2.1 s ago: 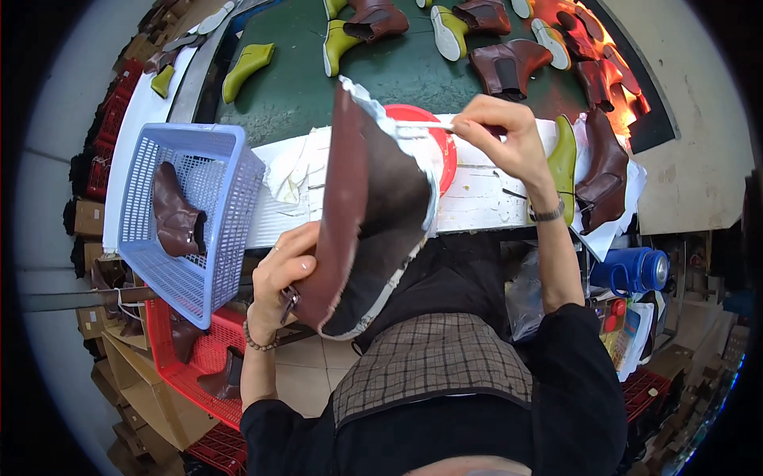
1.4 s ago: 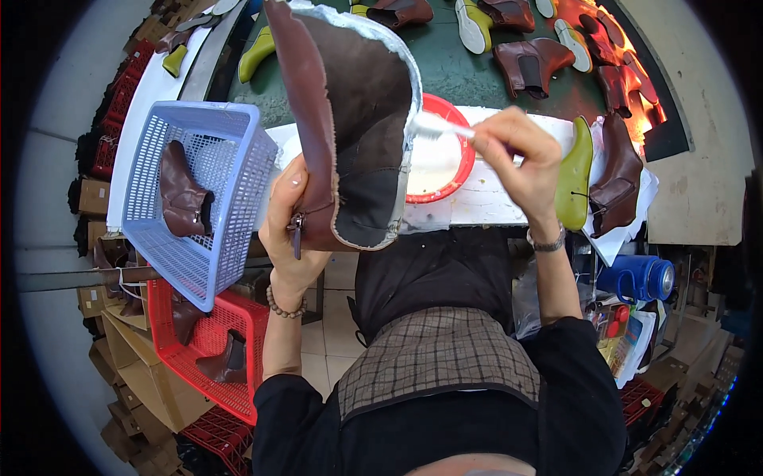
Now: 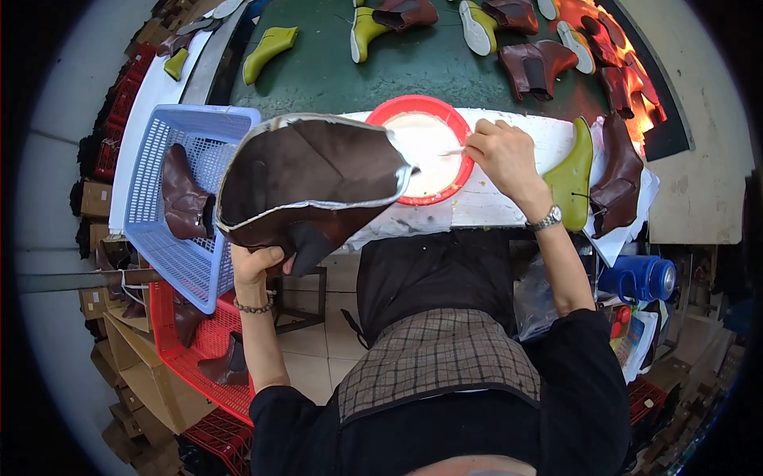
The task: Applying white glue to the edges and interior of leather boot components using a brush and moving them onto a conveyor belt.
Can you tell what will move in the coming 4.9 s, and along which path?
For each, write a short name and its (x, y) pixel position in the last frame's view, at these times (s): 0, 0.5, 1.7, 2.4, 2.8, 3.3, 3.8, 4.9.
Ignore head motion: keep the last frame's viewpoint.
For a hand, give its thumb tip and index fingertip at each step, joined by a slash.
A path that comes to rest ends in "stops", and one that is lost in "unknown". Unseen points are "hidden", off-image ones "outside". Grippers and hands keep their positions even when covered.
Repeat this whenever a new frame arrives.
brown leather boot upper: (310, 190) (321, 198) (366, 216) (309, 106) (404, 36) (441, 60) stops
white and purple toothbrush: (458, 151) (431, 135) (416, 128) (504, 100) (512, 106) (511, 105) (510, 111) (517, 121)
green shoe last: (365, 30) (365, 30) (365, 30) (365, 30) (365, 30) (365, 30) outside (371, 24)
left hand: (280, 255)/(274, 205) (265, 270)/(283, 222) (297, 258)/(322, 220) (261, 176)/(299, 151) (359, 50)/(377, 54) (394, 63)/(383, 57) (379, 44)/(371, 22) (352, 1)/outside
right hand: (468, 148)/(473, 143) (457, 133)/(458, 122) (442, 123)/(438, 109) (500, 114)/(493, 110) (510, 120)/(506, 119) (507, 121)/(504, 120) (506, 127)/(504, 125) (512, 135)/(509, 133)

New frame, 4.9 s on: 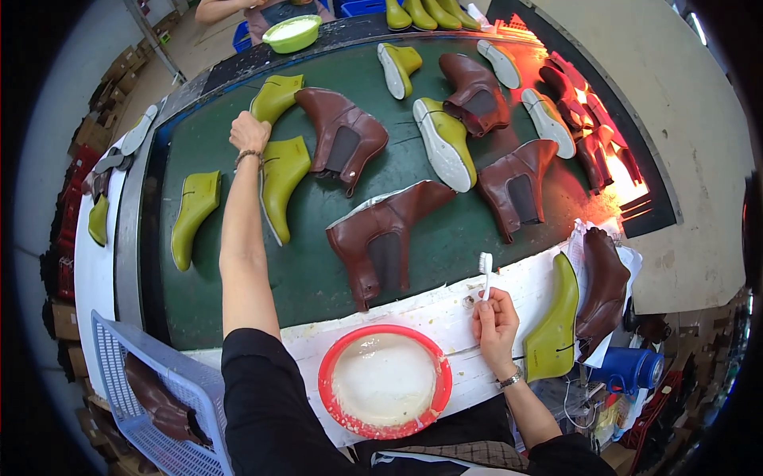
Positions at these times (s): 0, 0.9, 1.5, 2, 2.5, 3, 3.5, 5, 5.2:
brown leather boot upper: (161, 405) (161, 405) (161, 405) (161, 405) (161, 405) (161, 405) (161, 405) (157, 462) (276, 449)
white and purple toothbrush: (486, 280) (487, 276) (478, 267) (471, 263) (456, 262) (486, 259) (443, 362) (460, 367) (427, 374)
green shoe last: (274, 98) (274, 120) stops
green shoe last: (194, 214) (176, 215) (181, 242) stops
left hand: (259, 125)/(253, 123) (183, 224)/(180, 189) (257, 208)/(229, 191) (252, 343)/(233, 320) (257, 361)/(249, 354) (272, 384)/(264, 379) (221, 464)/(223, 426) unknown
right hand: (483, 303)/(479, 297) (484, 298)/(481, 293) (475, 293)/(473, 285) (466, 284)/(463, 278) (455, 282)/(455, 272) (480, 280)/(476, 274) (418, 397)/(417, 360) (460, 385)/(472, 358) (443, 375)/(446, 362)

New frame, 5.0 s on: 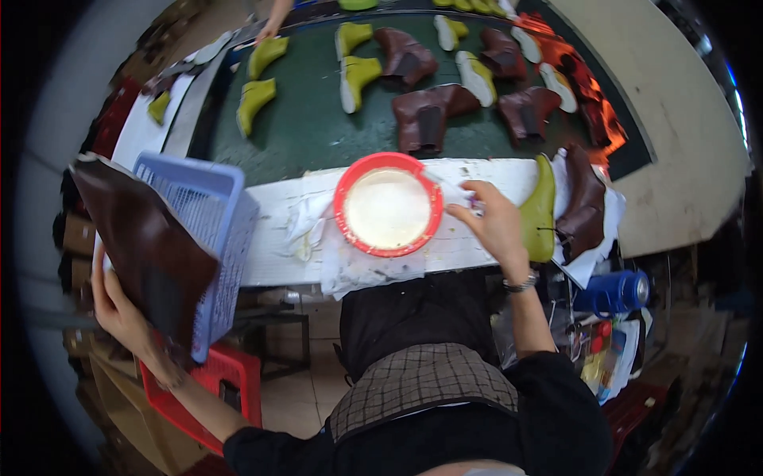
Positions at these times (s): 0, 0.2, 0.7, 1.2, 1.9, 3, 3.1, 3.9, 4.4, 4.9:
brown leather boot upper: (149, 250) (273, 271) (299, 262) (297, 262) (284, 251) (294, 251) (295, 251) (292, 254) (288, 251) (283, 250)
white and purple toothbrush: (453, 190) (426, 198) (444, 193) (439, 179) hidden (458, 229) (459, 229) (460, 233) (462, 236) (466, 241)
left hand: (108, 268)/(99, 242) (225, 262)/(230, 252) (286, 228)/(282, 216) (333, 244)/(282, 216) (282, 236)/(261, 220) (282, 249)/(265, 237) (283, 249)/(265, 236) (281, 251)/(261, 239) (279, 250)/(260, 237) (288, 242)/(257, 240)
right hand: (452, 207)/(464, 187) (439, 200)/(443, 192) (464, 197)/(464, 184) (459, 185)/(461, 170) (482, 192)/(480, 197) (473, 206)/(463, 216) stops

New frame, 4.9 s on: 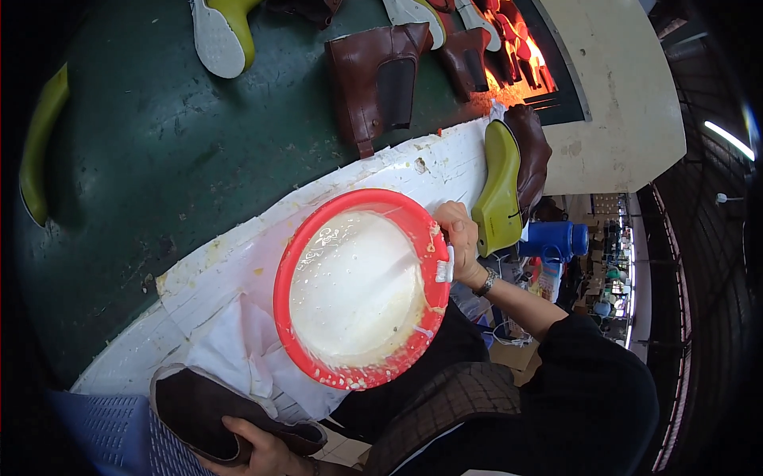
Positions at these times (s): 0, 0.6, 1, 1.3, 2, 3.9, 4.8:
brown leather boot upper: (221, 416) (221, 412) (222, 411) (224, 413) (229, 411) outside (251, 451)
white and purple toothbrush: (447, 267) (450, 263) (454, 260) (454, 260) (416, 241) (455, 271) (436, 235)
left hand: (221, 409)/(185, 434) (223, 410)/(187, 432) (224, 412)/(186, 432) (224, 412)/(188, 430) (212, 408)/(176, 415) outside outside
right hand: (451, 222)/(427, 228) (454, 221)/(430, 228) (454, 220)/(431, 227) (453, 219)/(431, 228) (437, 213)/(415, 226) (475, 265)/(475, 252) (460, 233)/(455, 222)

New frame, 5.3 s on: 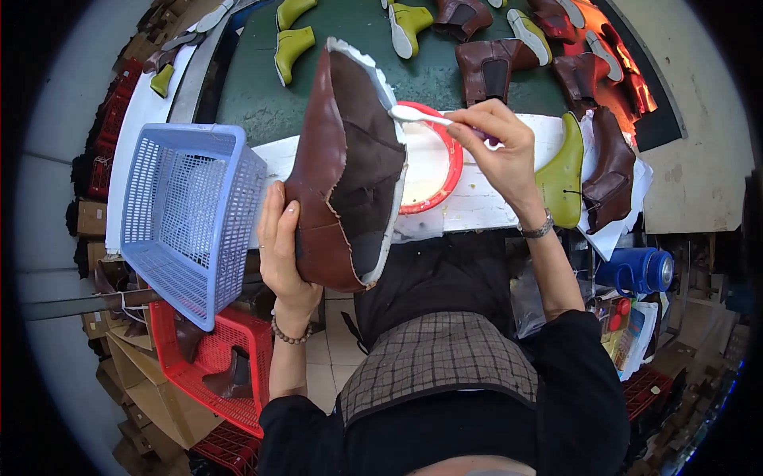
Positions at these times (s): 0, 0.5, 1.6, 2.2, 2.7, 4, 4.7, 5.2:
brown leather boot upper: (343, 173) (328, 140) (306, 206) (355, 218) (400, 236) (298, 120) (338, 19) (353, 17)
white and purple toothbrush: (434, 119) (430, 145) (421, 147) (425, 146) (378, 156) (480, 103) (481, 116) (492, 105)
left hand: (314, 229)/(286, 200) (316, 186)/(268, 157) (256, 239)/(256, 221) (295, 239)/(302, 216) (332, 249)/(349, 230) (284, 181)/(287, 169) (342, 37)/(331, 25) (351, 30)/(342, 15)
right hand: (452, 134)/(454, 123) (454, 152)/(455, 136) (443, 151)/(444, 140) (450, 142)/(446, 134) (410, 147)/(402, 136) (485, 117)/(477, 116) (480, 134)/(479, 130) (491, 120)/(487, 119)

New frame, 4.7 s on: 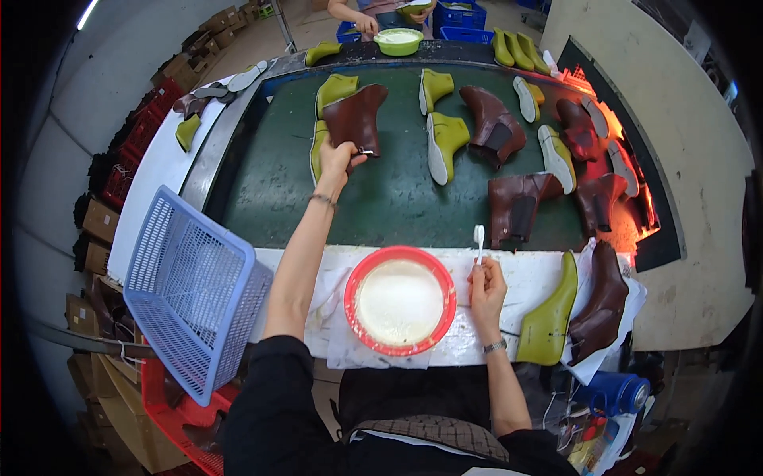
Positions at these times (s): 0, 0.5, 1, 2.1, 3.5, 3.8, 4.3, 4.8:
brown leather boot upper: (354, 119) (372, 116) stops
brown leather boot upper: (205, 433) (205, 433) (227, 439) (294, 320) (293, 305) (304, 309) (293, 297) (280, 270)
white and purple toothbrush: (479, 249) (492, 239) (481, 234) (446, 305) (429, 303) (439, 295) (439, 289) (460, 324)
left hand: (355, 145)/(346, 128) (361, 162)/(354, 143) (214, 437)/(211, 441) (336, 357)/(334, 331) (301, 294)/(266, 255) (320, 357)/(269, 302) (305, 345)/(271, 304) (298, 311)/(265, 290)
right hand: (476, 268)/(476, 263) (489, 255)/(485, 251) (480, 246)/(476, 242) (458, 310)/(460, 296) (438, 299)/(441, 293) (453, 302)/(458, 296) (453, 299)/(455, 293) (477, 298)/(470, 293)

